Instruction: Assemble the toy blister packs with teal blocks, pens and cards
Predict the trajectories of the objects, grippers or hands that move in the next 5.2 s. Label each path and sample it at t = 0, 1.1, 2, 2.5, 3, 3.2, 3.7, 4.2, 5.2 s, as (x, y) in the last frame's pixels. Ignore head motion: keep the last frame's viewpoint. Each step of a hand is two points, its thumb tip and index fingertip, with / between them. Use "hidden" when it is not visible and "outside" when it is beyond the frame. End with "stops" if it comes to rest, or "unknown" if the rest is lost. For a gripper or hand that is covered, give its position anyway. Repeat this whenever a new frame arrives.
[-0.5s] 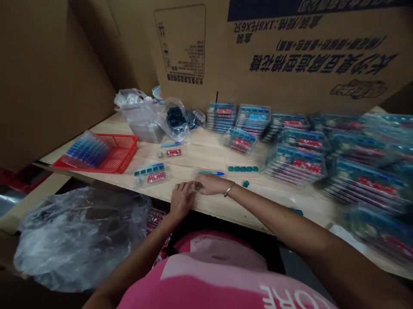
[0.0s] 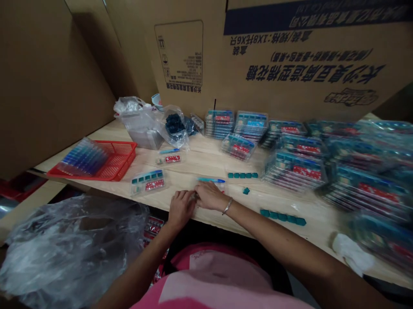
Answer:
blister tray with pen and red card: (210, 188) (210, 188) (211, 189) (212, 191) (213, 193) (212, 191) (212, 191) (214, 197) (217, 190)
small pale green eraser: (196, 197) hidden hidden hidden hidden hidden hidden (199, 193) (208, 197)
left hand: (193, 201)/(196, 193) (193, 200)/(196, 196) (194, 201)/(196, 197) (193, 200)/(197, 197) (193, 200)/(197, 196) (193, 201)/(197, 197) (194, 201)/(197, 196) (194, 202)/(196, 195) (208, 199)/(204, 196)
right hand: (197, 201)/(196, 196) (198, 192)/(197, 192) (195, 190)/(197, 194) (196, 190)/(197, 192) (198, 192)/(198, 191) (196, 191)/(196, 191) (196, 192)/(196, 190) (202, 196)/(200, 195) (210, 202)/(204, 198)

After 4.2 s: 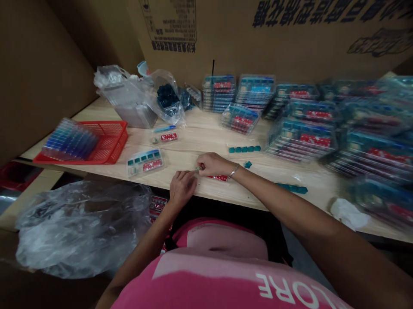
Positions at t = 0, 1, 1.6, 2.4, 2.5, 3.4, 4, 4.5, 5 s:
blister tray with pen and red card: (214, 173) (218, 165) (218, 165) (218, 165) (218, 165) (218, 165) (215, 168) (215, 168) (212, 171)
clear tray of teal blocks: (245, 149) (245, 149) (245, 149) (245, 149) (245, 149) (245, 149) (245, 149) (242, 149) (219, 150)
small pale green eraser: (198, 170) (207, 173) (208, 175) (209, 175) (206, 175) (203, 185) (197, 172) stops
left hand: (194, 179)/(195, 172) (208, 175)/(204, 172) (208, 178)/(205, 175) (210, 180)/(205, 175) (209, 181)/(203, 172) (205, 186)/(201, 183) (195, 172)/(196, 171) (198, 170)/(196, 171) (195, 174)/(191, 179)
right hand: (201, 173)/(200, 172) (211, 177)/(204, 174) (211, 177)/(207, 175) (211, 179)/(208, 176) (211, 179)/(211, 178) (205, 187)/(206, 184) (200, 169)/(197, 172) (248, 151)/(243, 155) (237, 163)/(234, 166)

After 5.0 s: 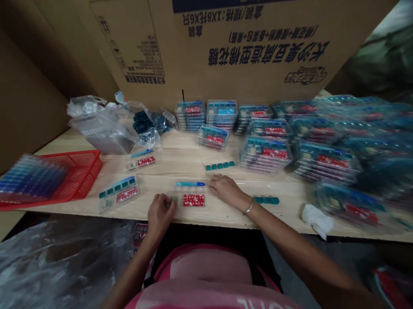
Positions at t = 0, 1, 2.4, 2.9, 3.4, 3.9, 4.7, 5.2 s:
blister tray with pen and red card: (189, 195) (177, 209) (190, 197) (196, 196) (185, 181) stops
blister tray with pen and red card: (141, 160) (141, 160) (141, 160) (141, 160) (141, 160) (141, 160) (141, 160) (158, 158)
clear tray of teal blocks: (263, 201) hidden (259, 196) (259, 208) (253, 222) (196, 191) (185, 176) (185, 176)
small pale green eraser: (174, 200) (183, 206) stops
left hand: (172, 199)/(169, 205) (159, 219)/(155, 215) (180, 213)/(176, 206) (184, 214)/(181, 203) (225, 229)/(229, 221) (180, 194)/(177, 184) (151, 174)/(153, 171) (163, 165)/(164, 167)
right hand: (213, 183)/(212, 186) (196, 219)/(187, 215) (244, 200)/(238, 197) (268, 229)/(265, 212) (281, 240)/(274, 231) (210, 196)/(212, 178) (227, 187)/(223, 187) (247, 196)/(245, 190)

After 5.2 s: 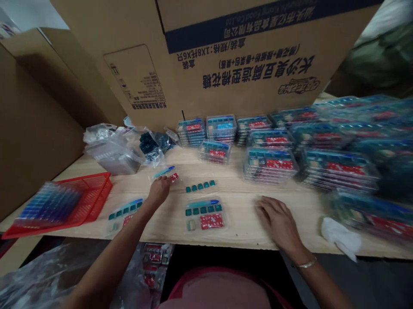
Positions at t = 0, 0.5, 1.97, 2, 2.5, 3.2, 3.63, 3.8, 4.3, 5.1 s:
blister tray with pen and red card: (164, 176) (204, 202) (228, 210) (228, 210) (228, 210) (235, 213) (233, 215) (231, 216) (233, 213) (239, 212)
clear tray of teal blocks: (200, 186) (200, 186) (200, 186) (200, 186) (200, 186) (200, 186) (192, 168) (190, 170) (189, 169) (214, 183)
small pale green eraser: hidden hidden (215, 222) (215, 223) (218, 222) (223, 226) (221, 222) stops
left hand: (169, 182)/(170, 184) (209, 224)/(211, 223) (216, 229)/(207, 213) (216, 229)/(207, 213) (220, 229)/(210, 211) (224, 234)/(218, 215) (180, 176)/(186, 175) (183, 175)/(185, 177) (184, 174)/(184, 177) (213, 199)/(216, 200)
right hand: (256, 212)/(253, 204) (225, 204)/(218, 200) (222, 225)/(219, 227) (222, 225)/(219, 227) (223, 224)/(223, 227) (229, 228)/(230, 231) (232, 226)/(228, 229) (239, 232)/(233, 218) (240, 205)/(236, 206) (235, 193)/(225, 188)

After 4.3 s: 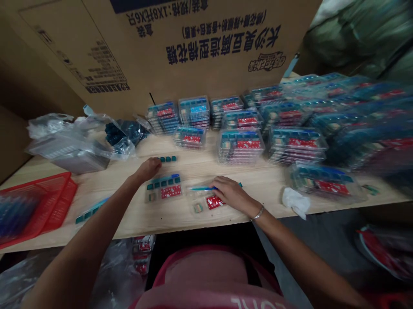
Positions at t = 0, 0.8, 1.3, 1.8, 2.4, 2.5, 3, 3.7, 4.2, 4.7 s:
assembled clear blister pack: (90, 214) (90, 214) (90, 214) (90, 214) (90, 214) (90, 214) (90, 214) (96, 214) (96, 219) (108, 215)
blister tray with pen and red card: (206, 197) (209, 196) (209, 196) (207, 196) (206, 197) (206, 197) (201, 202) (202, 198) (157, 190) (155, 189)
clear tray of teal blocks: (164, 160) (186, 172) (214, 211) (206, 190) (205, 191) (205, 191) (201, 194) (199, 191) (155, 185) (154, 184)
single teal block: (240, 185) (240, 185) (240, 185) (231, 188) (217, 194) (207, 200) (97, 146) hidden hidden hidden
small pale green eraser: (198, 208) (198, 208) (198, 208) (198, 208) (198, 208) (198, 208) (198, 208) (192, 205) (151, 197) (148, 196)
left hand: (159, 165)/(160, 169) (184, 188)/(188, 188) (194, 225)/(192, 204) (191, 192)/(191, 183) (210, 203)/(209, 196) (208, 203)/(206, 197) (119, 149)/(114, 146) (109, 210)/(99, 205) (97, 233)/(89, 213) (110, 227)/(105, 205)
right hand: (213, 189)/(210, 190) (206, 178)/(197, 175) (242, 214)/(229, 214) (219, 186)/(213, 179) (221, 196)/(215, 192) (208, 201)/(199, 196) (212, 194)/(207, 190) (210, 206)/(194, 184) (168, 202)/(156, 180) (166, 206)/(155, 175)

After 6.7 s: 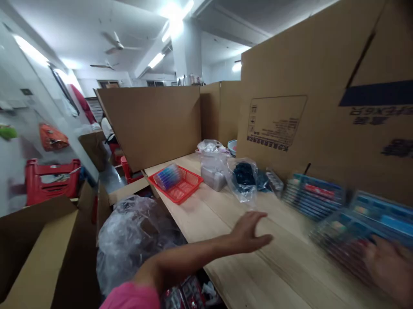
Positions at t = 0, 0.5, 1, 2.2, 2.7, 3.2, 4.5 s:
red plastic basket: (176, 183) (175, 185) (219, 243) (219, 243) (219, 243) (219, 243) (130, 291)
stack of clear trays with blue pens: (168, 177) (167, 179) (205, 220) hidden hidden outside hidden
left hand: (272, 238)/(267, 213) (189, 208)/(187, 207) (210, 220)/(209, 218) unknown
right hand: (355, 252)/(367, 232) (282, 239)/(278, 231) (224, 218)/(221, 223) unknown

